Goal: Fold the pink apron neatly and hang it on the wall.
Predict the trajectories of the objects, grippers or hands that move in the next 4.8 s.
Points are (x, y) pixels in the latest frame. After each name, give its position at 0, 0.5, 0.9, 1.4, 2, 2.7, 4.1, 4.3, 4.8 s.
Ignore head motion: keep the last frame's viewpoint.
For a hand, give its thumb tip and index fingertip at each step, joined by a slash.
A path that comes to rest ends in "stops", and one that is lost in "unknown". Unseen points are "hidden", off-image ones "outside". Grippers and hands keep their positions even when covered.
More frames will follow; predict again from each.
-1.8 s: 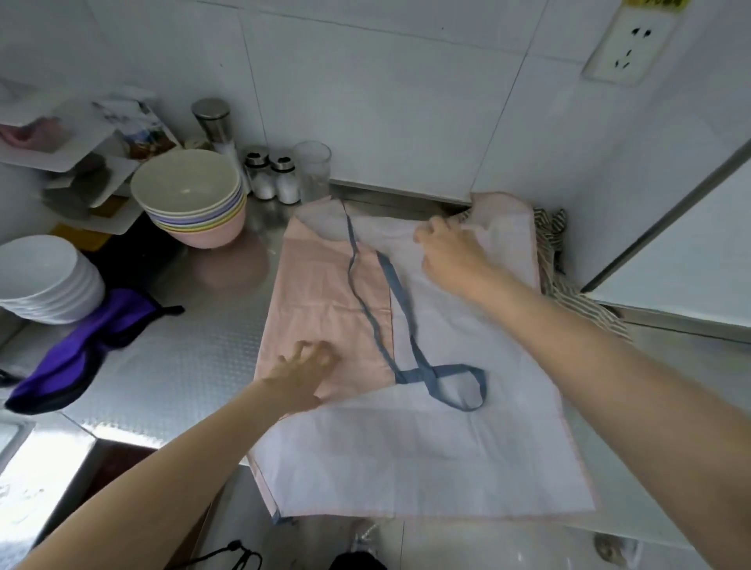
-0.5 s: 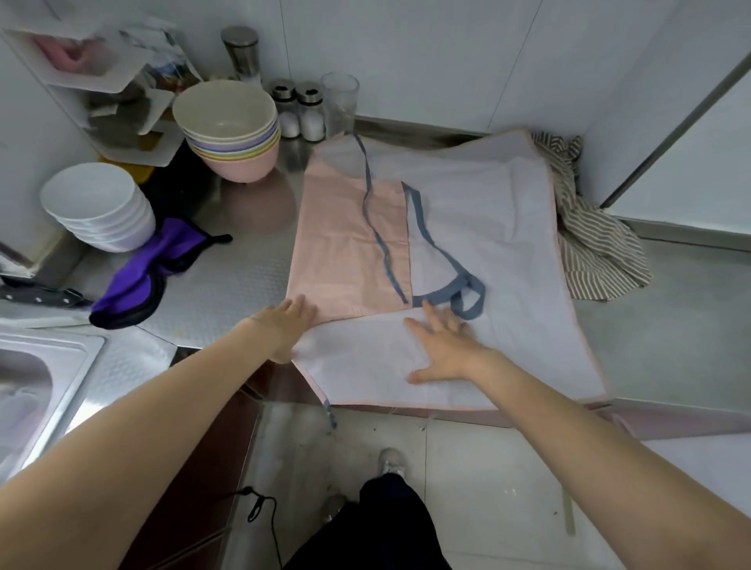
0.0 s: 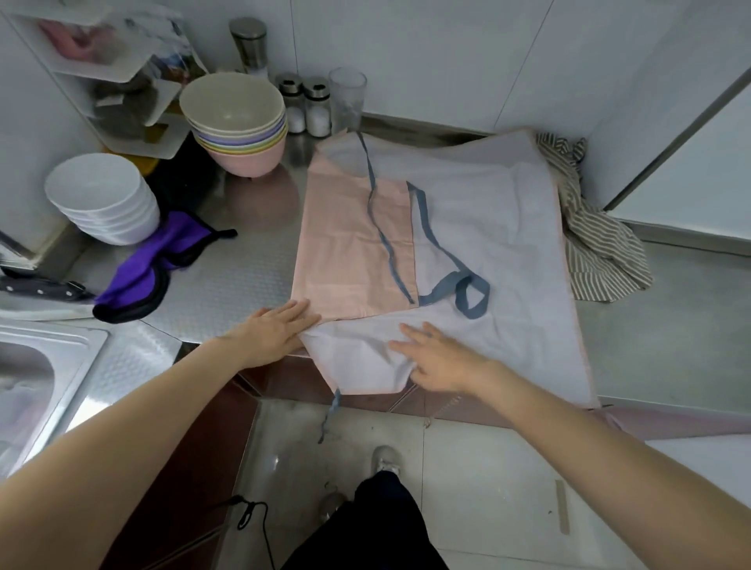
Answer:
pink apron with blue straps: (434, 268) (422, 242) (416, 235) (410, 232) (412, 227) (420, 246) (436, 282) (436, 274) (425, 271)
left hand: (306, 339)/(316, 308) (280, 263)/(277, 277) (276, 264)/(269, 262) (378, 303)/(382, 266) (387, 304)/(390, 274) (310, 301)/(337, 271) (377, 245)/(369, 228) (382, 198)/(382, 195) (319, 183)/(316, 173)
right hand: (414, 367)/(393, 341) (443, 238)/(440, 239) (434, 261)/(428, 257) (440, 297)/(442, 275) (513, 282)/(502, 257) (419, 339)/(397, 278) (393, 242)/(384, 240) (389, 247)/(387, 239) (380, 197)/(374, 189)

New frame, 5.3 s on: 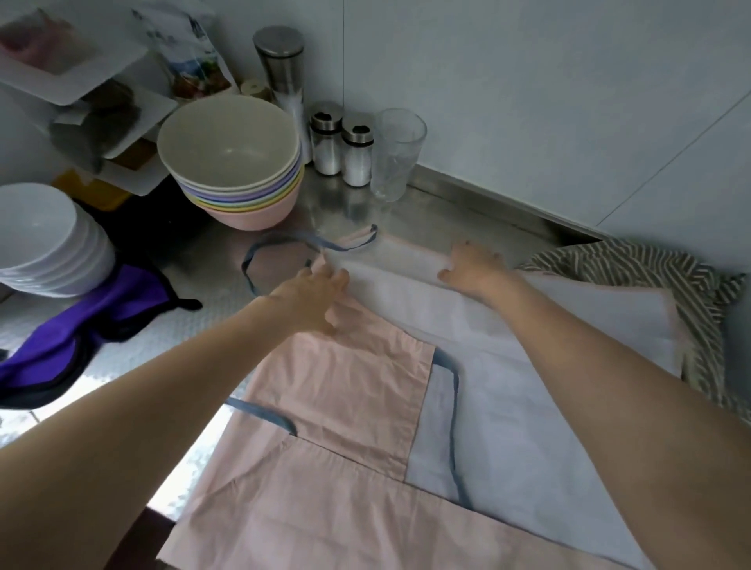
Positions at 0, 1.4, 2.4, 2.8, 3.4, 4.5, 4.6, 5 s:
pink apron with blue straps: (434, 417) (404, 527) (390, 504) (377, 493) (381, 483) (390, 518) (385, 516) (397, 488)
left hand: (337, 330)/(342, 278) (259, 321)/(282, 343) (272, 371)/(280, 374) (271, 356)/(268, 368) (277, 355)/(279, 367) (340, 514)/(401, 407) (336, 520)/(404, 424) (355, 499)/(409, 414)
right hand: (443, 271)/(455, 248) (402, 453)/(408, 435) (279, 318)/(282, 331) (283, 318)/(286, 324) (287, 302)/(291, 306) (415, 471)/(430, 384) (434, 526)/(453, 420) (520, 489)/(500, 429)

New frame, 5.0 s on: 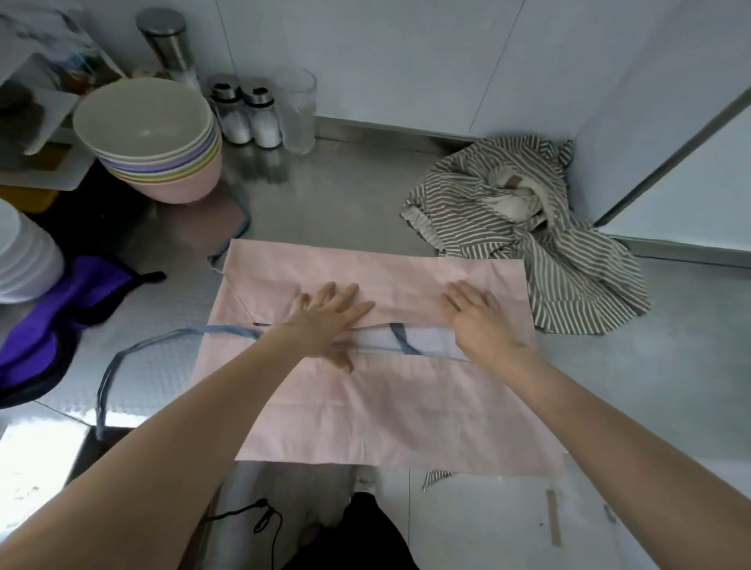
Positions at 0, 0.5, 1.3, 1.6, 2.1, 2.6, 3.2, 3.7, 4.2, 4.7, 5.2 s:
pink apron with blue straps: (378, 353) (386, 363) (400, 361) (426, 351) (437, 340) (424, 365) (433, 370) (437, 374) (432, 378) (402, 374) (424, 363)
left hand: (349, 369)/(371, 299) (363, 272)/(384, 250) (396, 252)/(393, 252) (318, 243)/(319, 241) (314, 245)/(305, 249) (307, 405)/(311, 366) (311, 395)/(323, 337) (280, 386)/(247, 353) (243, 355)/(234, 364) (260, 364)/(262, 359) (260, 368)/(262, 377)
right hand: (460, 316)/(438, 286) (496, 277)/(481, 264) (457, 271)/(447, 264) (492, 248)/(482, 244) (530, 256)/(516, 249) (493, 390)/(477, 376) (435, 395)/(428, 365) (332, 367)/(314, 349) (327, 397)/(310, 376) (272, 293)/(248, 303) (276, 291)/(274, 297)

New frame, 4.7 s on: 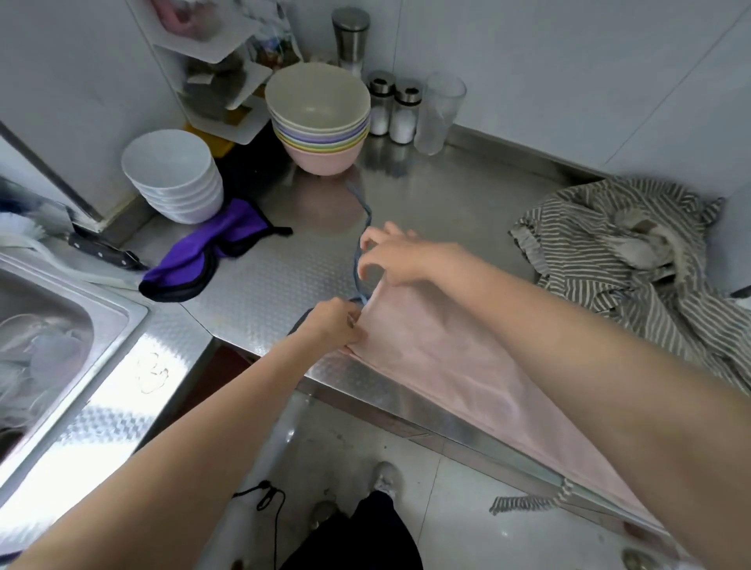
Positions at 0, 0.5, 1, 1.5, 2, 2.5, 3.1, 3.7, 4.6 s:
pink apron with blue straps: (487, 382) (509, 379) (491, 367) (495, 355) (488, 326) (470, 288) (470, 281) (467, 291) (467, 284)
left hand: (357, 331)/(357, 327) (354, 335)/(353, 343) (346, 336)/(335, 338) (357, 305)/(359, 315) (401, 222)/(407, 229) (435, 243)/(435, 252) (426, 276)/(415, 260) (388, 328)/(405, 336) (393, 354)/(399, 356)
right hand: (387, 271)/(362, 274) (385, 271)/(379, 276) (382, 263)/(372, 268) (401, 244)/(401, 242) (470, 225)/(472, 218) (506, 240)/(503, 238) (501, 288)/(509, 261) (513, 390)/(481, 374) (482, 378)/(488, 386)

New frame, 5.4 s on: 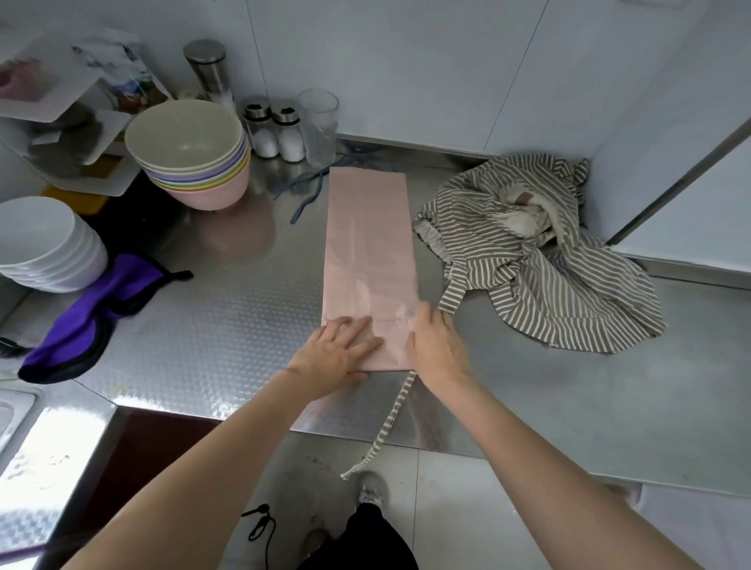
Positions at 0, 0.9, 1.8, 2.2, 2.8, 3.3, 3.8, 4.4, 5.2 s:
pink apron with blue straps: (371, 270) (369, 281) (364, 271) (361, 299) (359, 299) (350, 309) (351, 308) (349, 310) (350, 329)
left hand: (369, 370)/(381, 328) (320, 338)/(315, 351) (327, 342)/(339, 311) (320, 335)/(309, 347) (352, 363)/(356, 321) (343, 378)/(332, 312) (306, 345)/(299, 336) (327, 361)/(342, 305) (316, 316)/(314, 284)
right hand: (416, 330)/(418, 307) (407, 320)/(406, 325) (402, 337)/(393, 315) (404, 326)/(402, 350) (387, 347)/(394, 308) (399, 364)/(377, 321) (381, 335)/(391, 330) (372, 363)/(377, 307) (383, 312)/(394, 320)

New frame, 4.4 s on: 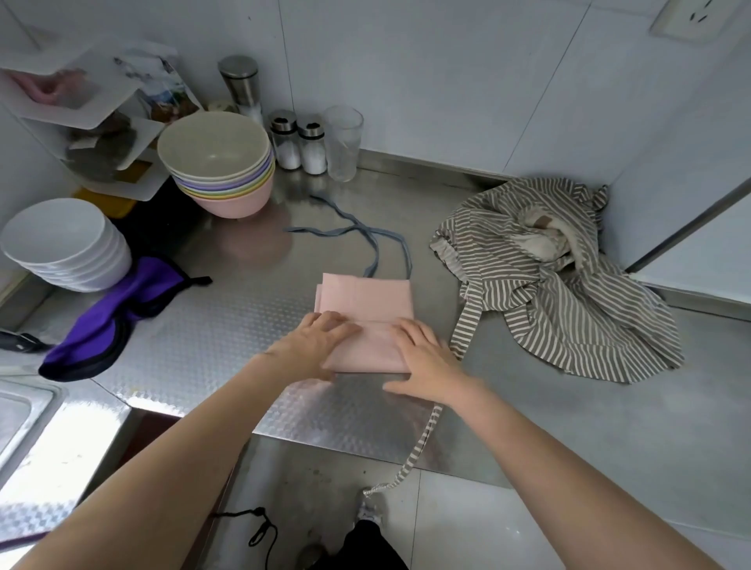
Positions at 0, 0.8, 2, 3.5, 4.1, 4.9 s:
pink apron with blue straps: (365, 324) (364, 344) (374, 363) (370, 299) (407, 284) (388, 191)
left hand: (340, 375)/(358, 319) (332, 329)/(330, 296) (344, 347)/(350, 341) (363, 270)/(361, 257) (364, 270)/(379, 277) (352, 190)/(369, 182)
right hand: (385, 380)/(392, 323) (399, 328)/(408, 336) (385, 208)/(375, 231) (366, 190)/(362, 224) outside (389, 243)/(386, 269)

